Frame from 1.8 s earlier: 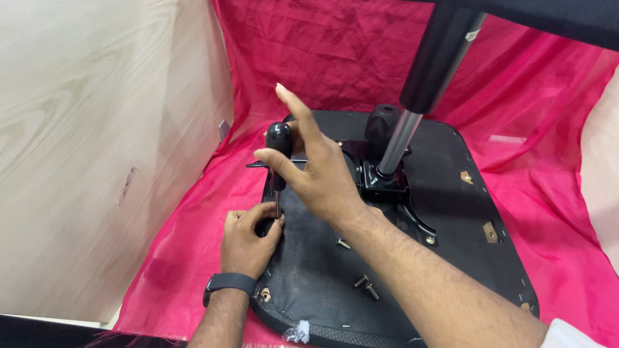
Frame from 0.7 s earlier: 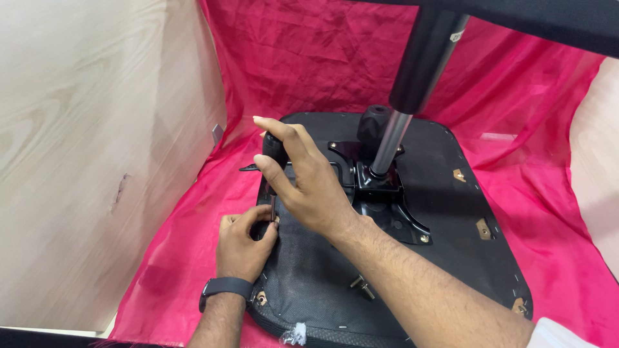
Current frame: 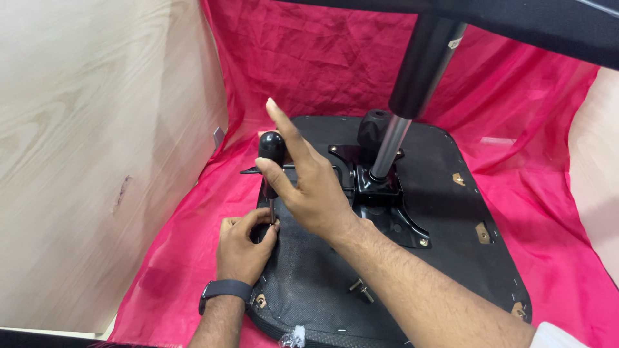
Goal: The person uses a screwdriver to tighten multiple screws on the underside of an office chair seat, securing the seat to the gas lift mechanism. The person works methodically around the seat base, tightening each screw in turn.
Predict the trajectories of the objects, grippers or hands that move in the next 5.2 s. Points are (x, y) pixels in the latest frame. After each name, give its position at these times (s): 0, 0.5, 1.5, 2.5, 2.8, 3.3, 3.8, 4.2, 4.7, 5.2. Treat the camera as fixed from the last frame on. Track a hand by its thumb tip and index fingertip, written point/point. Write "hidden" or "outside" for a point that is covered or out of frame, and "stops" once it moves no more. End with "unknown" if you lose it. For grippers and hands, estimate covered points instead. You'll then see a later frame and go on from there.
black-handled screwdriver: (272, 172) (275, 171) (278, 175) (280, 172) (284, 175) (280, 177) (280, 177) (275, 176) (280, 177) (287, 179)
right hand: (256, 163)/(271, 104) (266, 158)/(275, 107) (260, 173)/(270, 134) (256, 166)/(263, 121) (261, 167)/(278, 130) (254, 169)/(272, 131) (260, 170)/(267, 128) (255, 169)/(261, 117) (257, 170)/(274, 107) (267, 165)/(280, 114)

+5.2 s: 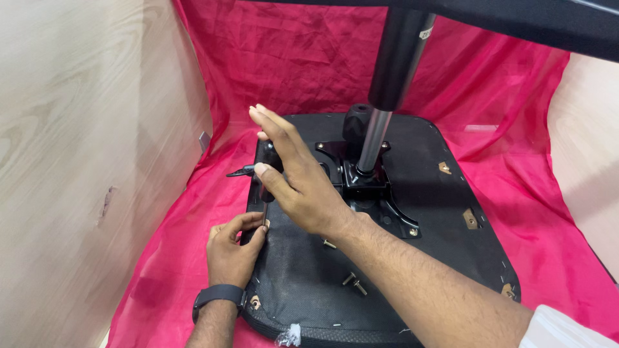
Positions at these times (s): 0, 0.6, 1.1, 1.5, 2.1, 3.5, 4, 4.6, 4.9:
black-handled screwdriver: (269, 177) (255, 175) (250, 175) (269, 167) (261, 169) (267, 173) (264, 175) (255, 174) (253, 170)
right hand: (248, 164)/(257, 112) (233, 173)/(239, 106) (234, 179)/(213, 122) (249, 162)/(265, 131) (237, 163)/(244, 116) (245, 164)/(253, 127) (244, 173)/(256, 138) (228, 168)/(236, 128) (227, 161)/(230, 120)

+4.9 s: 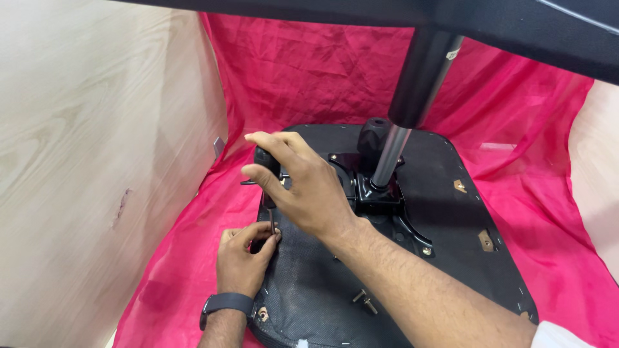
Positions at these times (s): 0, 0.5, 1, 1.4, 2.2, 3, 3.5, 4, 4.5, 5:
black-handled screwdriver: (269, 184) (275, 184) (273, 183) (273, 183) (287, 183) (282, 188) (285, 188) (273, 186) (279, 181) (280, 186)
right hand: (244, 173)/(250, 133) (248, 180)/(266, 145) (251, 177)/(254, 132) (245, 176)/(263, 143) (266, 180)/(284, 133) (259, 182)/(287, 148) (263, 178)/(295, 156) (253, 183)/(264, 147) (255, 180)/(288, 142) (259, 180)/(268, 124)

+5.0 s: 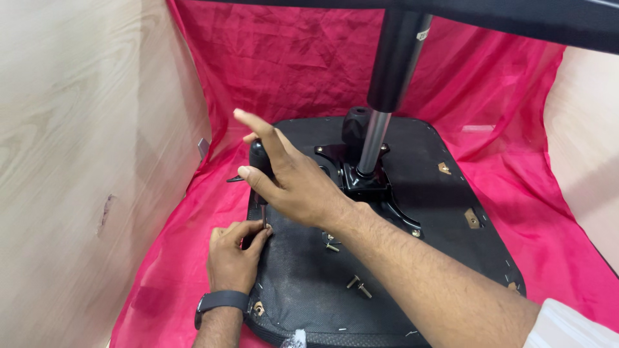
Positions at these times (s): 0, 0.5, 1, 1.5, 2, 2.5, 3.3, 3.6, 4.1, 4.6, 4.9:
black-handled screwdriver: (261, 178) (265, 179) (264, 181) (338, 189) (365, 199) (343, 202) (382, 187) (419, 171) (527, 172) (552, 192) (577, 207)
brass screw: (352, 282) (352, 282) (352, 282) (352, 282) (352, 282) (342, 264) (327, 239) hidden hidden hidden hidden
left hand: (270, 232)/(264, 227) (269, 234)/(263, 232) (269, 233)/(262, 232) (267, 231)/(262, 230) (347, 264)/(333, 235) (356, 281)/(351, 262) (325, 242)/(321, 234) (340, 247)/(346, 237) (439, 253)/(446, 244) (500, 284)/(503, 274) (523, 288)/(520, 280)
right hand: (240, 174)/(244, 117) (240, 166)/(258, 148) (238, 160)/(261, 146) (351, 160)/(365, 157) (384, 181)/(391, 185) (357, 200)/(371, 193) (405, 163)/(415, 163) (469, 151)/(459, 153) (580, 140)/(580, 131) (569, 166)/(597, 144) (589, 182)/outside

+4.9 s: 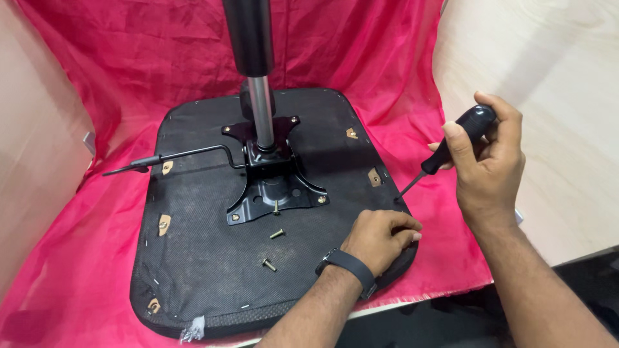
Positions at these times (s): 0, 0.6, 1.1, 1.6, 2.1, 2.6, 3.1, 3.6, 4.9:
black-handled screwdriver: (446, 152) (482, 182) (491, 186) (491, 188) (478, 188) (470, 183) (481, 180) (467, 178) (450, 178)
right hand: (450, 127)/(479, 98) (497, 150)/(526, 133) (514, 149)/(549, 126) (516, 154)/(548, 135) (491, 160)/(527, 133) (463, 158)/(513, 124) (481, 151)/(530, 121) (466, 148)/(507, 117) (442, 159)/(477, 121)

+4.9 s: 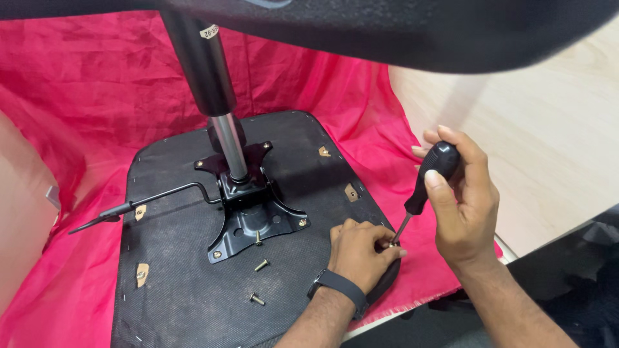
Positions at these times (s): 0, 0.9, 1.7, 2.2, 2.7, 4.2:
left hand: (404, 252)/(393, 243) (402, 253)/(399, 234) (400, 254)/(401, 225) (401, 252)/(399, 239) stops
right hand: (414, 173)/(441, 132) (415, 168)/(448, 134) (394, 172)/(434, 135) (424, 165)/(450, 135) (414, 154)/(426, 114) (401, 170)/(445, 119)

